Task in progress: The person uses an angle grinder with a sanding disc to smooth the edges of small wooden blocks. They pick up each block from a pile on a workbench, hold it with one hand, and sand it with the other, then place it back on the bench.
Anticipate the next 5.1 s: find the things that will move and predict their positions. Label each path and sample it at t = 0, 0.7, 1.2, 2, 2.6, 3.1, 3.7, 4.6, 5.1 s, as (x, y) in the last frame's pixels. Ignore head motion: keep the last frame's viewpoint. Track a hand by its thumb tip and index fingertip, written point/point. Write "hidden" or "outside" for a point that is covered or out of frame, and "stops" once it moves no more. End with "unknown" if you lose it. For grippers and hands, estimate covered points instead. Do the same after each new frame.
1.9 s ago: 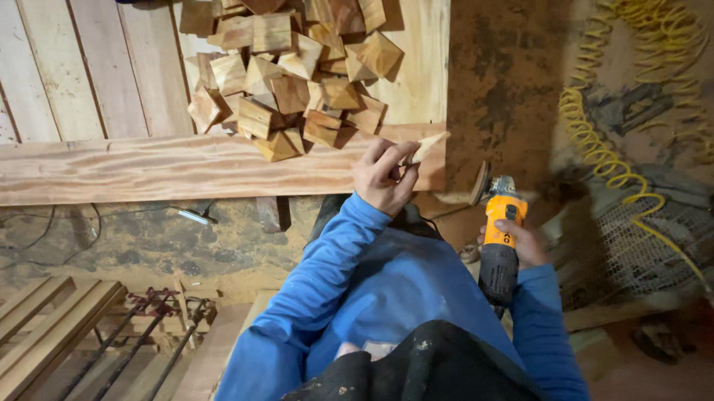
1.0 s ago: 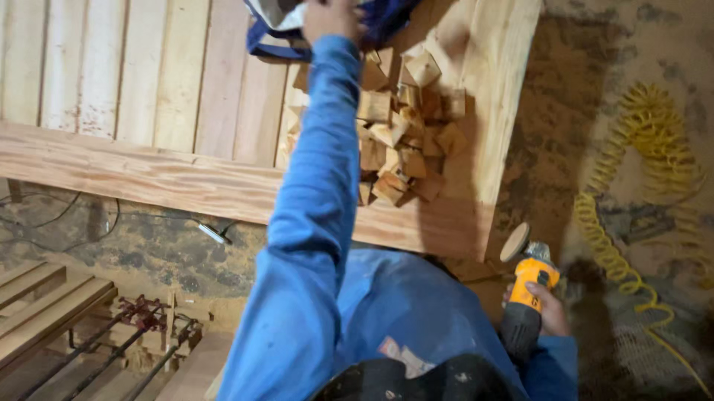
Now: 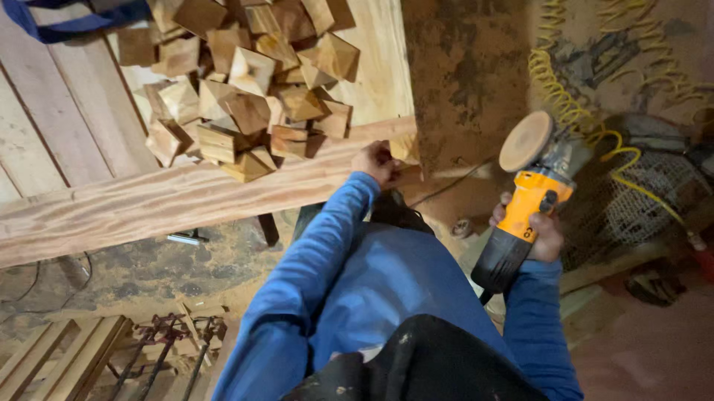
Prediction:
orange and black angle grinder: (527, 208) (459, 190) (453, 194) (452, 191) (472, 212) (461, 202) (457, 202) (446, 203) (468, 209)
tan wooden pyramid block: (402, 150) (408, 155) (408, 156) (415, 154) (417, 156) (418, 166) (417, 164) (417, 162) (423, 159)
left hand: (400, 161)/(392, 150) (393, 169)/(395, 138) (402, 174)/(396, 140) (409, 176)/(395, 139) (395, 156)/(370, 128) (390, 170)/(396, 148) (398, 177)/(399, 148) (402, 178)/(400, 146) (398, 164)/(387, 131)
right hand: (536, 221)/(519, 189) (445, 203)/(477, 161) (440, 207)/(472, 166) (437, 200)/(481, 164) (458, 215)/(502, 189) (445, 214)/(485, 179) (442, 215)/(478, 176) (434, 216)/(469, 180) (451, 213)/(497, 187)

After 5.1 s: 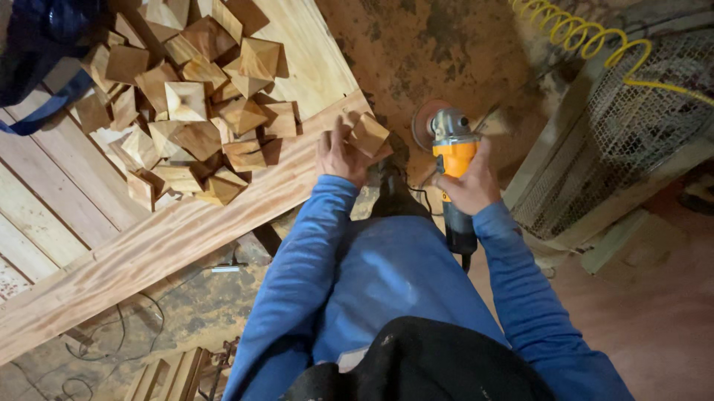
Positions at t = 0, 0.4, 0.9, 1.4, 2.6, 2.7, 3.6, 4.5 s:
orange and black angle grinder: (456, 169) (441, 170) (427, 170) (422, 169) (435, 163) (431, 163) (427, 162) (459, 188)
left hand: (365, 146)/(342, 116) (377, 159)/(354, 131) (373, 159)/(356, 131) (371, 155)/(357, 130) (375, 156)/(345, 137) (376, 158)/(353, 133) (372, 163)/(357, 131) (378, 160)/(355, 127)
right hand: (439, 179)/(483, 137) (428, 183)/(463, 136) (418, 186)/(441, 132) (415, 186)/(442, 134) (422, 179)/(456, 129) (419, 181)/(454, 129) (419, 182)/(453, 130) (447, 189)/(461, 160)

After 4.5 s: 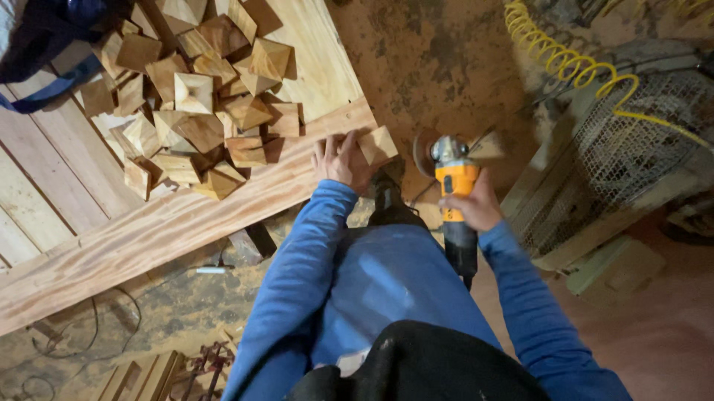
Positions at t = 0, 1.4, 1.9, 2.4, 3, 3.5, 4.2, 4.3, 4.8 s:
orange and black angle grinder: (455, 197) (445, 179) (452, 202) (455, 198) (455, 192) (446, 172) (462, 207) (463, 205) (455, 197)
left hand: (378, 165)/(358, 131) (369, 162)/(371, 146) (371, 165)/(372, 144) (386, 163)/(353, 140) (375, 168)/(380, 138) (383, 171)/(380, 141) (368, 172)/(379, 132) (373, 166)/(359, 126) (377, 172)/(377, 147)
right hand: (443, 197)/(458, 171) (442, 168)/(426, 169) (449, 196)/(437, 197) (454, 191)/(438, 187) (453, 184)/(435, 184) (443, 163)/(428, 164) (459, 198)/(446, 197) (459, 198)/(445, 194) (453, 187)/(437, 189)

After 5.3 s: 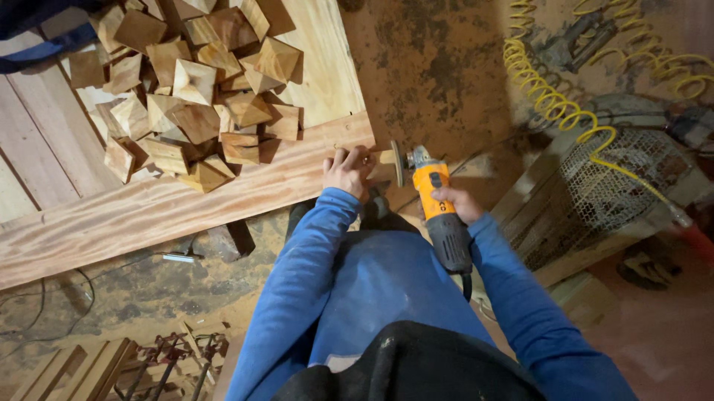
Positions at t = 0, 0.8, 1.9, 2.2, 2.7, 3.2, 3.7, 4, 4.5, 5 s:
orange and black angle grinder: (436, 203) (451, 223) (436, 194) (439, 211) (479, 186) (390, 168) (315, 152) (323, 161) (385, 169) (403, 184)
tan wooden pyramid block: (382, 165) (373, 162) (384, 157) (381, 156) (373, 157) (211, 117) hidden hidden hidden hidden
cream wooden pyramid block with dark tip: (194, 82) (194, 82) (194, 82) (194, 82) (194, 82) (194, 82) (194, 82) (186, 86) (292, 139) (325, 152)
left hand: (369, 181)/(376, 160) (374, 178)/(349, 139) (368, 177)/(379, 154) (370, 176)/(377, 153) (370, 167)/(364, 144) (220, 118)/(181, 104) (109, 3)/outside (196, 91)/(197, 71) (305, 163)/(288, 125) (333, 173)/(315, 139)
right hand: (438, 194)/(421, 196) (452, 219)/(438, 207) (436, 189)/(420, 181) (436, 207)/(422, 203) (476, 190)/(467, 172) (379, 194)/(381, 166) (296, 174)/(305, 151) (308, 187)/(318, 160) (368, 193)/(383, 168) (389, 205)/(406, 169)

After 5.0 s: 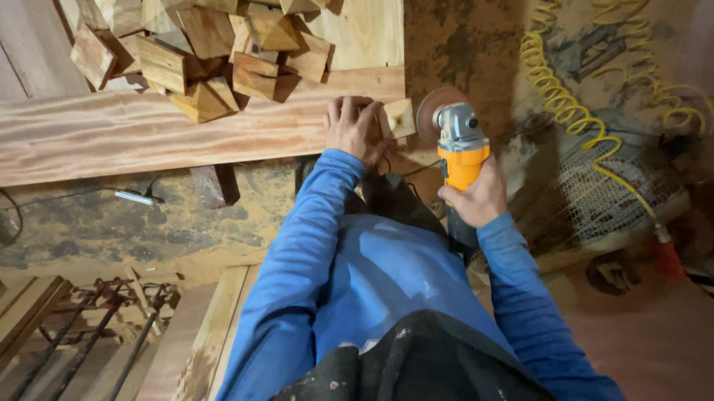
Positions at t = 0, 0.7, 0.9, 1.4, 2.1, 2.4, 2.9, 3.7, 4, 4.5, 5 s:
orange and black angle grinder: (463, 169) (450, 167) (457, 168) (453, 166) (465, 172) (457, 164) (486, 152) (446, 158) (453, 161) (448, 159) (469, 172)
left hand: (386, 143)/(381, 103) (386, 145)/(384, 105) (388, 145)/(383, 105) (389, 144)/(382, 106) (377, 136)/(355, 97) (388, 140)/(365, 117) (411, 129)/(371, 110) (381, 142)/(377, 103) (384, 142)/(378, 103) (379, 141)/(379, 104) (395, 140)/(374, 100)
right hand: (444, 187)/(469, 155) (434, 182)/(458, 159) (439, 182)/(465, 159) (437, 178)/(460, 157) (447, 186)/(471, 162) (439, 180)/(467, 156) (464, 169)/(484, 140) (434, 177)/(454, 148) (438, 177)/(456, 154) (434, 176)/(453, 149) (453, 186)/(462, 170)

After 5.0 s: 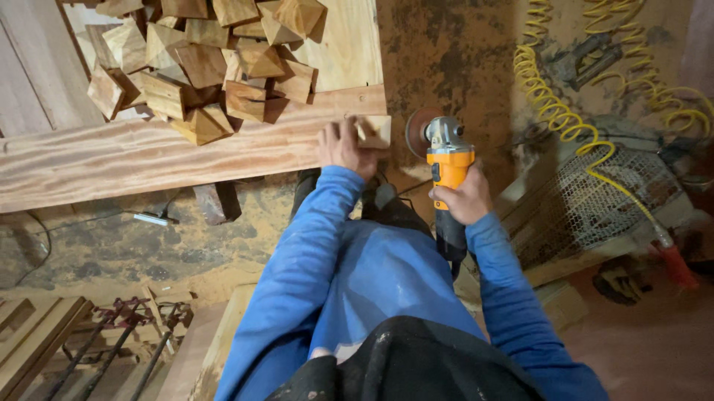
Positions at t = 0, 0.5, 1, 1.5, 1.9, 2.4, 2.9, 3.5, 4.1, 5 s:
orange and black angle grinder: (450, 176) (442, 173) (433, 173) (448, 181) (448, 176) (430, 167) (434, 170) (424, 169) (443, 176) (438, 175)
left hand: (377, 149)/(354, 112) (366, 145)/(372, 117) (366, 150)/(373, 115) (360, 138)/(354, 105) (387, 148)/(357, 129) (369, 153)/(366, 117) (367, 153)/(365, 118) (369, 154)/(365, 118) (358, 146)/(360, 103) (377, 151)/(374, 116)
right hand: (435, 190)/(443, 175) (427, 190)/(440, 163) (418, 189)/(437, 166) (432, 193)/(451, 170) (431, 189)/(447, 166) (416, 184)/(431, 160) (418, 185)/(437, 163) (412, 186)/(430, 161) (427, 189)/(445, 167) (422, 190)/(439, 167)

